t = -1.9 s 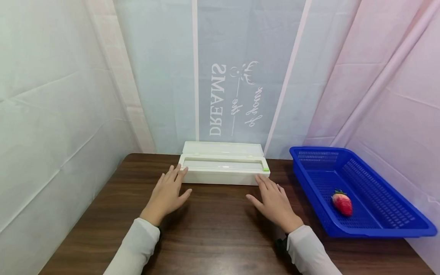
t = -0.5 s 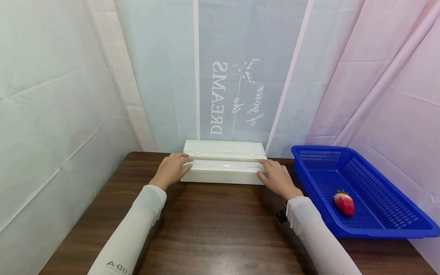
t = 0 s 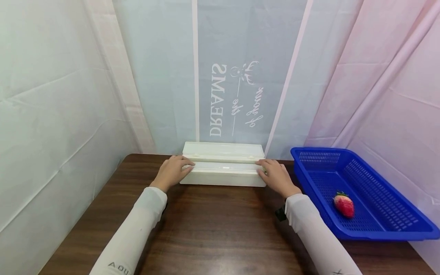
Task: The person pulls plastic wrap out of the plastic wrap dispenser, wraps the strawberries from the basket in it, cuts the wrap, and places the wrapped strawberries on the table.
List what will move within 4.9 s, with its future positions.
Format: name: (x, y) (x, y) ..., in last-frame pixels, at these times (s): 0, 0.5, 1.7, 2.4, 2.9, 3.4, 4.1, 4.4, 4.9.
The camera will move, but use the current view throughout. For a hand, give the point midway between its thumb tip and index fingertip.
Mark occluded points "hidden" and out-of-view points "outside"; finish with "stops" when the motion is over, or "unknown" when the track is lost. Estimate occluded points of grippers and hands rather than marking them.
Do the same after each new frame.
left hand: (195, 167) (196, 169) (196, 165) (196, 163) (199, 166) (199, 163) (197, 157) (198, 155) (197, 153)
right hand: (260, 168) (259, 171) (259, 169) (259, 167) (256, 170) (258, 167) (260, 160) stops

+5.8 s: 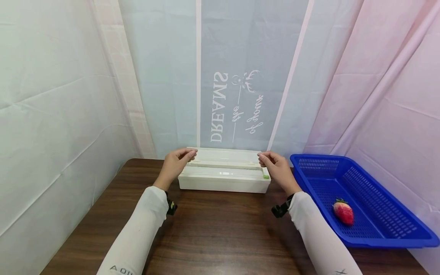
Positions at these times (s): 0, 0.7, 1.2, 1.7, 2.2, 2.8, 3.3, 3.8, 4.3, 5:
clear plastic wrap sheet: (226, 164) (226, 161) (226, 160) (227, 158) (227, 157) (228, 155) (228, 153) (229, 151) stops
left hand: (197, 152) (197, 148) (196, 145) (196, 142) (195, 139) (195, 135) (194, 131) (194, 128) (194, 124) (193, 119)
right hand: (264, 157) (266, 152) (267, 150) (269, 147) (271, 144) (272, 141) (273, 136) (275, 133) (277, 130) (279, 125)

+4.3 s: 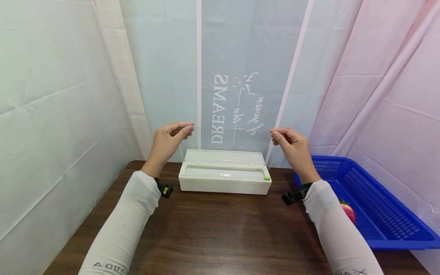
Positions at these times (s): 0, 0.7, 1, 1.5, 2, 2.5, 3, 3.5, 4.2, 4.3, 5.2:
clear plastic wrap sheet: (228, 152) (229, 150) (229, 149) (230, 148) (230, 146) (230, 145) (231, 144) (231, 143) (232, 144) (231, 145) (229, 156)
left hand: (194, 126) (194, 121) (193, 119) (194, 116) (193, 112) (192, 109) (193, 106) (192, 105) (192, 108) (192, 110) (189, 134)
right hand: (277, 132) (279, 126) (279, 125) (281, 122) (283, 119) (284, 115) (285, 112) (286, 111) (288, 114) (288, 116) (287, 139)

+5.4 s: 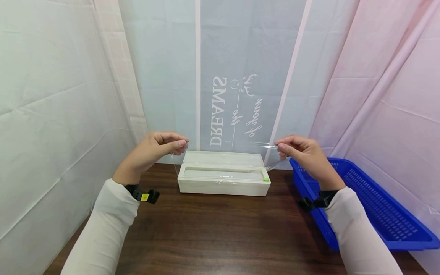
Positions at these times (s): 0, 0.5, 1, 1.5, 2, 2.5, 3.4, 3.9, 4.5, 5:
clear plastic wrap sheet: (228, 162) (228, 174) (229, 182) (229, 192) (228, 202) (228, 215) (227, 225) stops
left hand: (187, 144) (186, 159) (186, 168) (189, 184) (192, 196) (193, 209) (197, 217) (198, 213) (203, 195) (209, 197)
right hand: (284, 147) (283, 163) (287, 176) (284, 193) (279, 210) (275, 221) (272, 243) (267, 239) (260, 201) (254, 200)

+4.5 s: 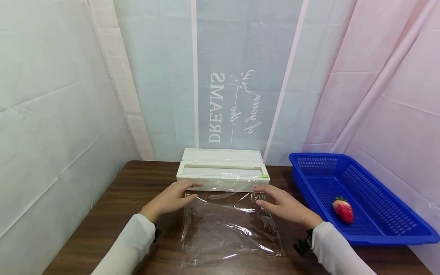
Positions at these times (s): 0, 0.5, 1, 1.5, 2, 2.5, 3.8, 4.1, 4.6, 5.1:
right hand: (259, 198) (253, 197) (261, 194) (266, 193) (264, 196) (263, 202) (256, 199) stops

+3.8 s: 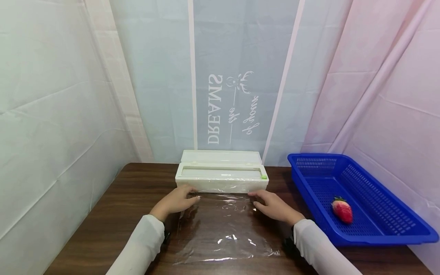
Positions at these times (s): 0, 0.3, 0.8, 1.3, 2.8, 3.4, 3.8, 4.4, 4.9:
left hand: (201, 196) (200, 196) (196, 198) (196, 196) (191, 192) (181, 188) (172, 186) (166, 185) (162, 186)
right hand: (255, 200) (257, 200) (258, 202) (258, 201) (278, 176) (296, 167) (306, 170) (317, 171) (323, 179)

